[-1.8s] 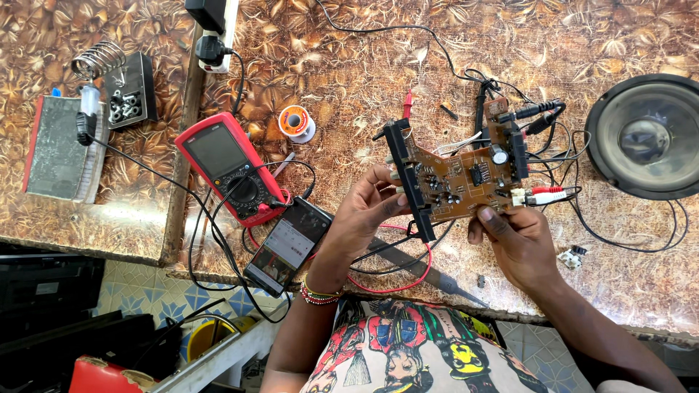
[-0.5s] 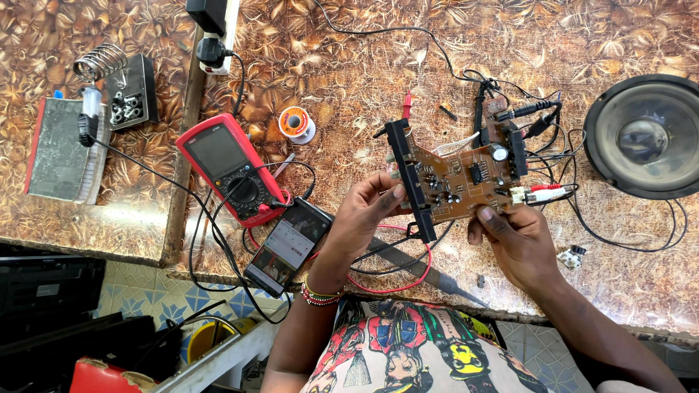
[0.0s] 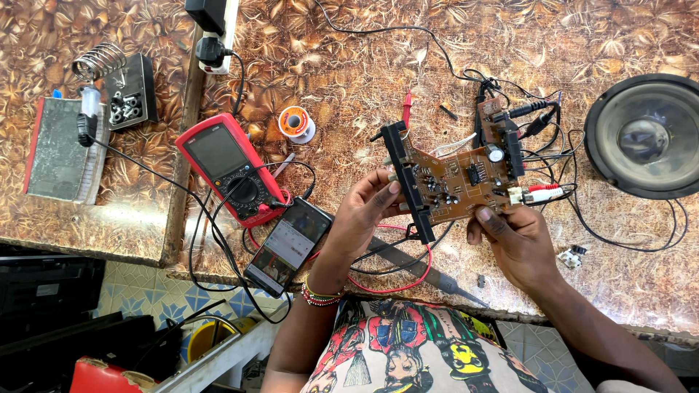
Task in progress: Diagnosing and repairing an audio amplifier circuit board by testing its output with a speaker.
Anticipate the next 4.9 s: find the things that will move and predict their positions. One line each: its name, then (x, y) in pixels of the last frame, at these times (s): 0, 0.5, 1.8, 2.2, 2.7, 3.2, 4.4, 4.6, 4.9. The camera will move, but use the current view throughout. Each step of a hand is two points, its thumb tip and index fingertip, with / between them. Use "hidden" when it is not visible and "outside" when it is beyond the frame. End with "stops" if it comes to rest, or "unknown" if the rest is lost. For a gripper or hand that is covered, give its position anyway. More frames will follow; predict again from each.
brown amplifier circuit board: (457, 178) (447, 183) (453, 184) (453, 184) (452, 182) (446, 181) (439, 189) (438, 191) (434, 196)
left hand: (397, 185)/(401, 183) (416, 207)/(412, 178) (426, 227)/(418, 183) (427, 230)/(418, 187) (425, 227)/(416, 183) (412, 211)/(409, 174) (388, 211)/(396, 183) stops
right hand: (485, 214)/(470, 213) (481, 215)/(464, 216) (515, 236)/(467, 182) (515, 238)/(467, 184) (522, 246)/(469, 218) (483, 278)/(477, 301) (460, 226)/(463, 275) (460, 226)/(462, 275) (462, 234)/(458, 273)

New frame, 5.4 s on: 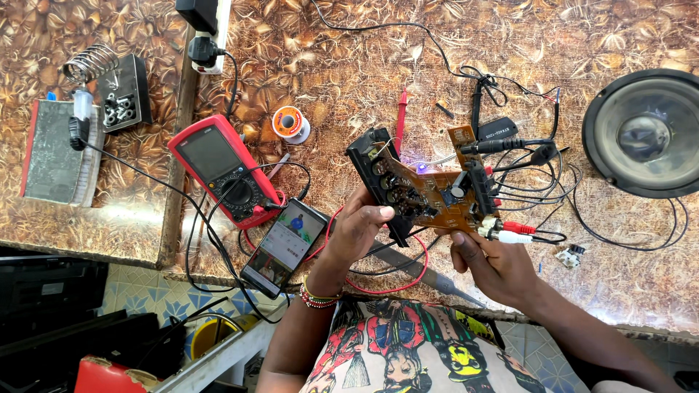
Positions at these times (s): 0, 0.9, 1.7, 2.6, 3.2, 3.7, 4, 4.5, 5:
brown amplifier circuit board: (433, 195) (447, 186) (447, 188) (443, 184) (430, 189) (421, 199) (422, 200) (420, 193) (439, 212)
black power plug with cable: (493, 146) (493, 146) (493, 146) (493, 146) (493, 146) (481, 164) (489, 159) (489, 147) (527, 151)
left hand: (383, 213)/(392, 184) (423, 230)/(410, 182) (424, 231)/(410, 184) (415, 215)/(407, 174) (389, 204)/(392, 175) (382, 203)/(393, 177) (383, 202)/(395, 176) (370, 195)/(372, 169) (397, 210)/(407, 170)
right hand: (460, 234)/(459, 268) (451, 233)/(475, 178) (447, 232)/(472, 179) (473, 230)/(481, 209) (546, 175)/(561, 155) (485, 163)/(492, 144) (494, 159)/(490, 138) (501, 153)/(493, 133) (511, 174)/(491, 174)

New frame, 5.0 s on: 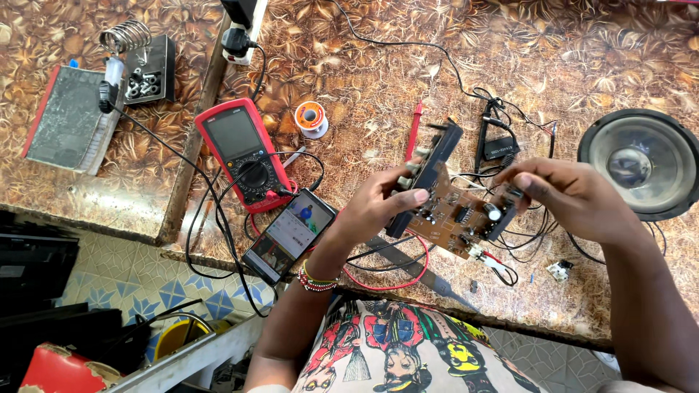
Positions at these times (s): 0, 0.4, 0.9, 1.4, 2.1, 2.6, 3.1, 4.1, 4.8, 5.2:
brown amplifier circuit board: (452, 207) (450, 164) (437, 173) (436, 175) (433, 176) stops
black power plug with cable: (531, 163) (552, 171) stops
left hand: (422, 194)/(426, 167) (396, 131)/(416, 110) (403, 141)/(404, 114) (403, 140)/(407, 119) (401, 140)/(408, 122) (409, 149)/(407, 122) stops
right hand: (520, 179)/(500, 180) (523, 193)/(506, 187) (501, 213)/(488, 205) (501, 220)/(485, 206) (497, 223)/(482, 207) (511, 175)/(493, 185) (458, 180)/(442, 201) (450, 192)/(434, 214) (450, 189)/(454, 216) (451, 190)/(446, 217)

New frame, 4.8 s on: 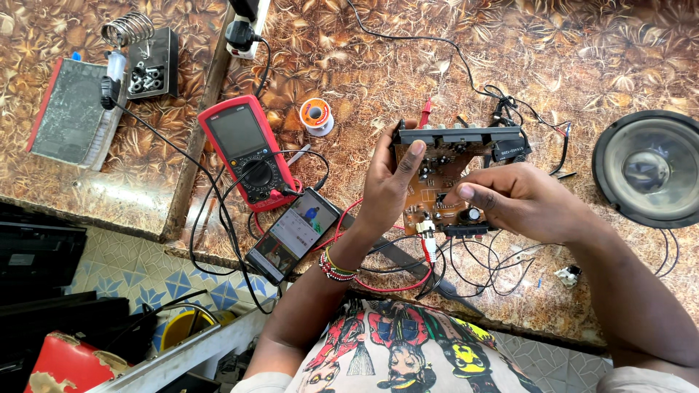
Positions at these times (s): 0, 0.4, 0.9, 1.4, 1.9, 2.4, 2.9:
brown amplifier circuit board: (442, 182) (443, 182) (442, 182) (437, 184) (393, 140) (433, 171) (427, 190)
left hand: (418, 147)/(415, 122) (418, 147)/(415, 122) (417, 147)/(415, 123) (415, 148)/(410, 124) (340, 131)/(348, 121) (403, 141)/(397, 134) (412, 163)/(397, 151)
right hand: (462, 193)/(465, 220) (462, 195)/(456, 221) (460, 195)/(478, 220) (549, 160)/(523, 172) (611, 131)/(600, 120) (527, 178)/(520, 152) (540, 219)/(523, 175)

